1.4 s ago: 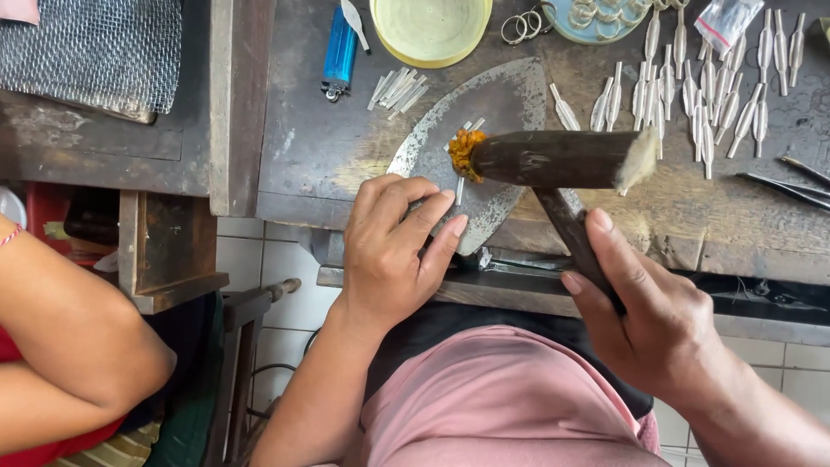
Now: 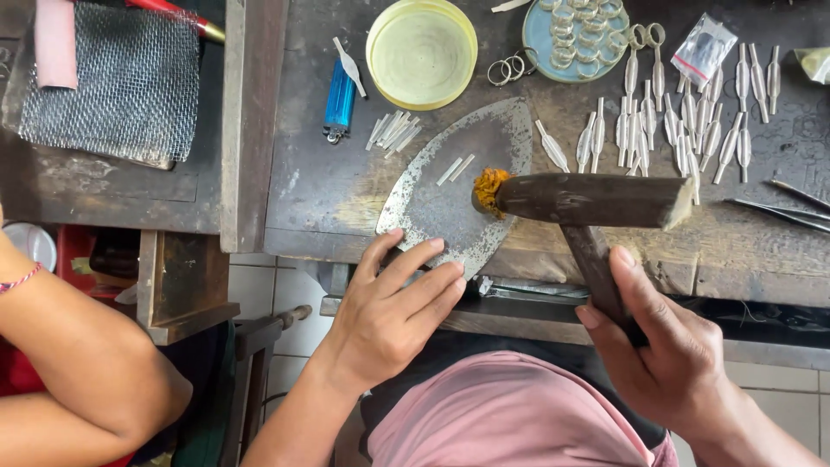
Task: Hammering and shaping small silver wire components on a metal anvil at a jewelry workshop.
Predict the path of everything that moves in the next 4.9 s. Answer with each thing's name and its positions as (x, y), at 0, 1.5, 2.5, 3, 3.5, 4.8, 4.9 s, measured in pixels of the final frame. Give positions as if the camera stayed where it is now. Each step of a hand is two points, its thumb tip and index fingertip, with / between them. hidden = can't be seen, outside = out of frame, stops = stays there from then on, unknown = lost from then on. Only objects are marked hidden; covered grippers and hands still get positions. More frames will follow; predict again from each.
hammer with orange wrap: (580, 208) (507, 212) (500, 242) (579, 202) (593, 199) (578, 193) (572, 191)
short silver wire strip: (447, 223) (447, 223) hidden hidden (451, 204) (433, 201) (433, 203)
left hand: (452, 288)/(458, 285) (430, 245)/(427, 241) (420, 239)/(416, 229) (447, 285)/(467, 271) (437, 204)/(448, 202) (466, 242)/(448, 216) (464, 242)/(448, 211)
right hand: (593, 313)/(625, 263) (547, 307)/(551, 250) (548, 317)/(552, 266) (583, 295)/(622, 242) (595, 303)/(637, 245) (583, 297)/(619, 238) (577, 292)/(613, 234)

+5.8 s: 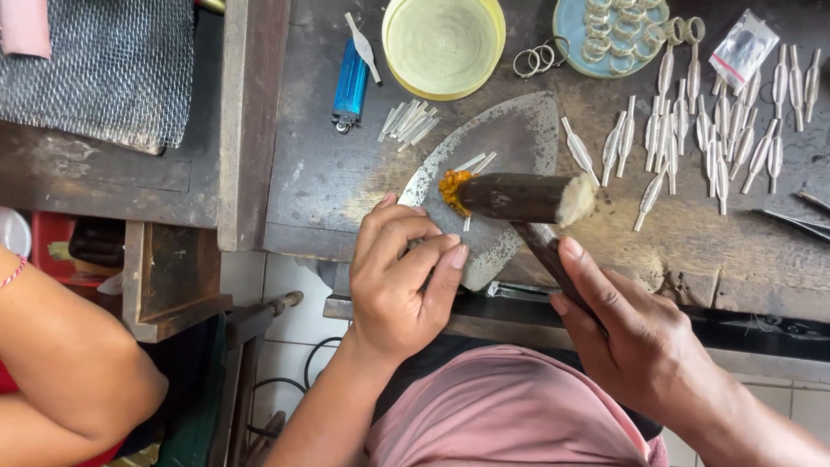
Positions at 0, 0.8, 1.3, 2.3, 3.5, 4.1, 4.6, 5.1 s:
hammer with orange wrap: (524, 205) (516, 234) (525, 206) (605, 194) (499, 190) (516, 213) (595, 189) (584, 196)
left hand: (458, 246)/(455, 243) (435, 238)/(438, 235) (481, 255)/(469, 242) (476, 242)/(474, 239) (469, 257)/(454, 240) (441, 245)/(431, 241) (475, 257)/(461, 211) (493, 290)/(485, 286)
right hand: (564, 309)/(575, 251) (565, 324)/(571, 270) (567, 312)/(577, 251) (612, 308)/(654, 255) (548, 296)/(551, 236) (560, 320)/(567, 263) (604, 302)/(643, 250) (598, 300)/(636, 245)

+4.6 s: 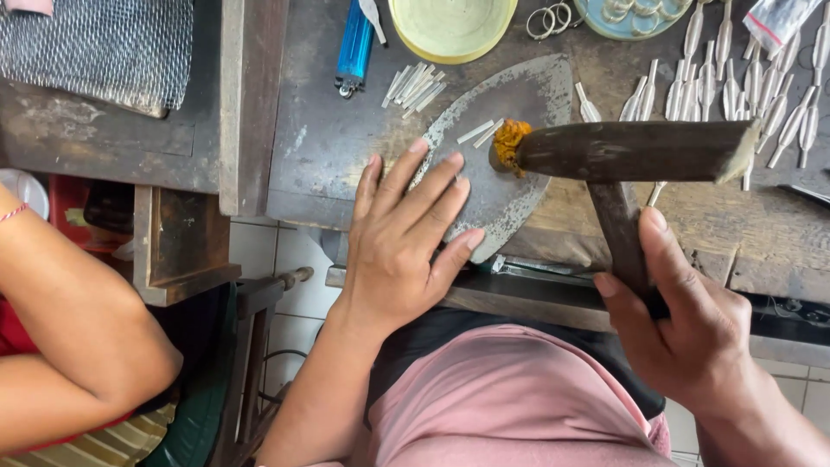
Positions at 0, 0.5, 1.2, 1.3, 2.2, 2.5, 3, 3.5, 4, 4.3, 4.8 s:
hammer with orange wrap: (607, 161) (596, 168) (605, 162) (602, 165) (531, 163) (542, 179) (555, 189) (630, 171) (632, 172) (608, 176) (529, 181)
short silver wire strip: hidden hidden (467, 174) (466, 171) (466, 178) hidden hidden hidden (486, 190) (478, 176) (470, 189)
left hand: (477, 228)/(464, 181) (494, 261)/(486, 257) (492, 215)/(475, 198) (492, 216)/(473, 195) (460, 207)/(452, 192) (454, 201)/(449, 190) (454, 200)/(448, 186) (498, 258)/(482, 238) (484, 174)/(472, 171) (500, 221)/(486, 202) (460, 213)/(457, 216)
right hand: (611, 279)/(655, 225) (605, 277)/(648, 220) (613, 277)/(661, 219) (608, 274)/(653, 218) (573, 266)/(587, 210) (575, 279)/(592, 223) (586, 284)/(608, 231) (620, 280)/(672, 222) (625, 284)/(680, 229) (615, 284)/(658, 229) (569, 277)/(577, 220)

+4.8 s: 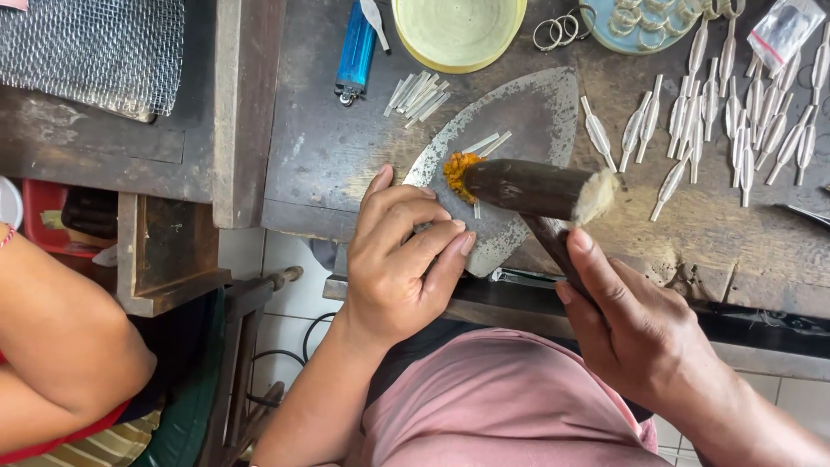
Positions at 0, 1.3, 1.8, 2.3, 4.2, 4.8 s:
hammer with orange wrap: (533, 197) (553, 231) (616, 139) (621, 176) (629, 171) (650, 82)
short silver wire strip: (481, 144) (481, 144) (481, 144) (481, 144) (481, 144) (478, 109)
left hand: (466, 232)/(462, 234) (461, 232)/(455, 231) (498, 273)/(495, 248) (450, 111)/(447, 98) (465, 90)/(477, 77) (453, 117)/(466, 86)
right hand: (571, 294)/(582, 240) (584, 320)/(606, 273) (597, 273)/(658, 186) (593, 289)/(642, 202) (593, 279)/(639, 188) (608, 245)/(674, 145)

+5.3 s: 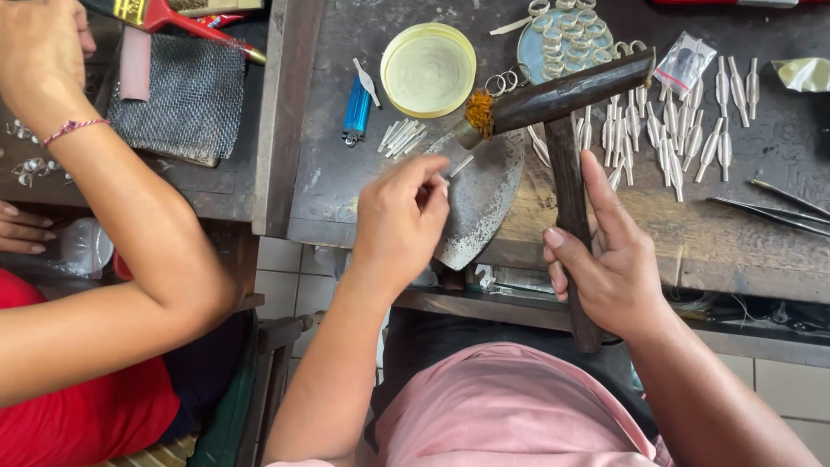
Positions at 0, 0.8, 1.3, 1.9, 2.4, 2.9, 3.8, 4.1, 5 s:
hammer with orange wrap: (558, 109) (556, 110) (508, 190) (505, 193) (499, 225) (547, 199) (521, 189) (494, 184) (489, 222)
short silver wire strip: (442, 180) (445, 201) (431, 200) (432, 206) hidden hidden (435, 196) (432, 205) hidden
left hand: (437, 189)/(448, 165) (461, 243)/(450, 224) (450, 245)/(438, 222) (426, 236)/(420, 224) (419, 233)/(415, 222) (468, 267)/(454, 233) (449, 235)/(441, 214) (429, 231)/(422, 212) (418, 226)/(412, 215)
right hand: (552, 234)/(587, 154) (551, 236)/(588, 159) (542, 277)/(549, 229) (534, 279)/(538, 230) (537, 296)/(537, 250) (563, 295)/(586, 245) (553, 287)/(564, 232) (524, 281)/(528, 223) (531, 303)/(528, 252)

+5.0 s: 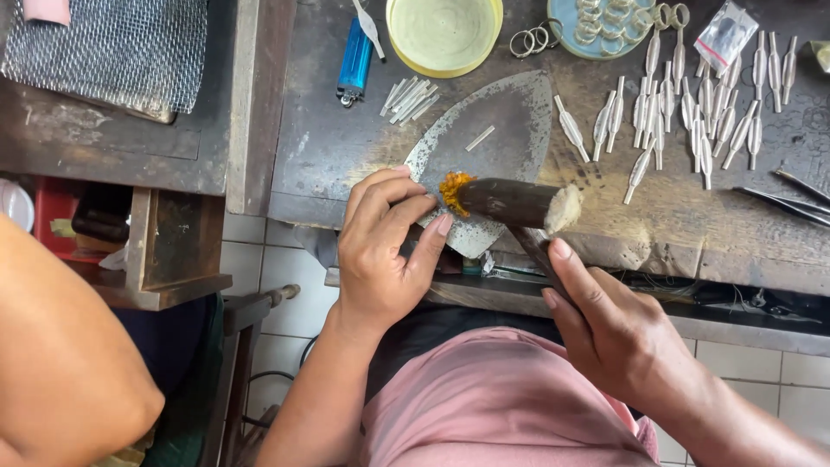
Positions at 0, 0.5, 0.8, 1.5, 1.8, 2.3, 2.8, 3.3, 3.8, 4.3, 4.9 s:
hammer with orange wrap: (515, 211) (523, 195) (562, 137) (601, 160) (606, 155) (579, 129) (559, 138) (547, 151) (498, 160) (500, 164) (513, 177)
short silver wire strip: (480, 137) (480, 137) hidden hidden hidden hidden (447, 185) (449, 178) (454, 193) stops
left hand: (445, 217)/(433, 202) (456, 220)/(441, 192) (494, 256)/(478, 215) (408, 106)/(406, 91) (478, 150)/(470, 132) (474, 208)/(452, 181) (469, 224)/(456, 207) (478, 236)/(458, 200) (474, 234)/(460, 208) (462, 229)/(450, 214) (440, 218)/(434, 208)
right hand: (557, 301)/(564, 248) (564, 297)/(580, 236) (570, 260)/(597, 181) (579, 262)/(626, 190) (581, 255)/(635, 170) (577, 248)/(615, 173) (580, 272)/(607, 196) (580, 272)/(599, 204) (551, 269)/(548, 198) (551, 273)/(552, 206) (558, 284)/(563, 225)

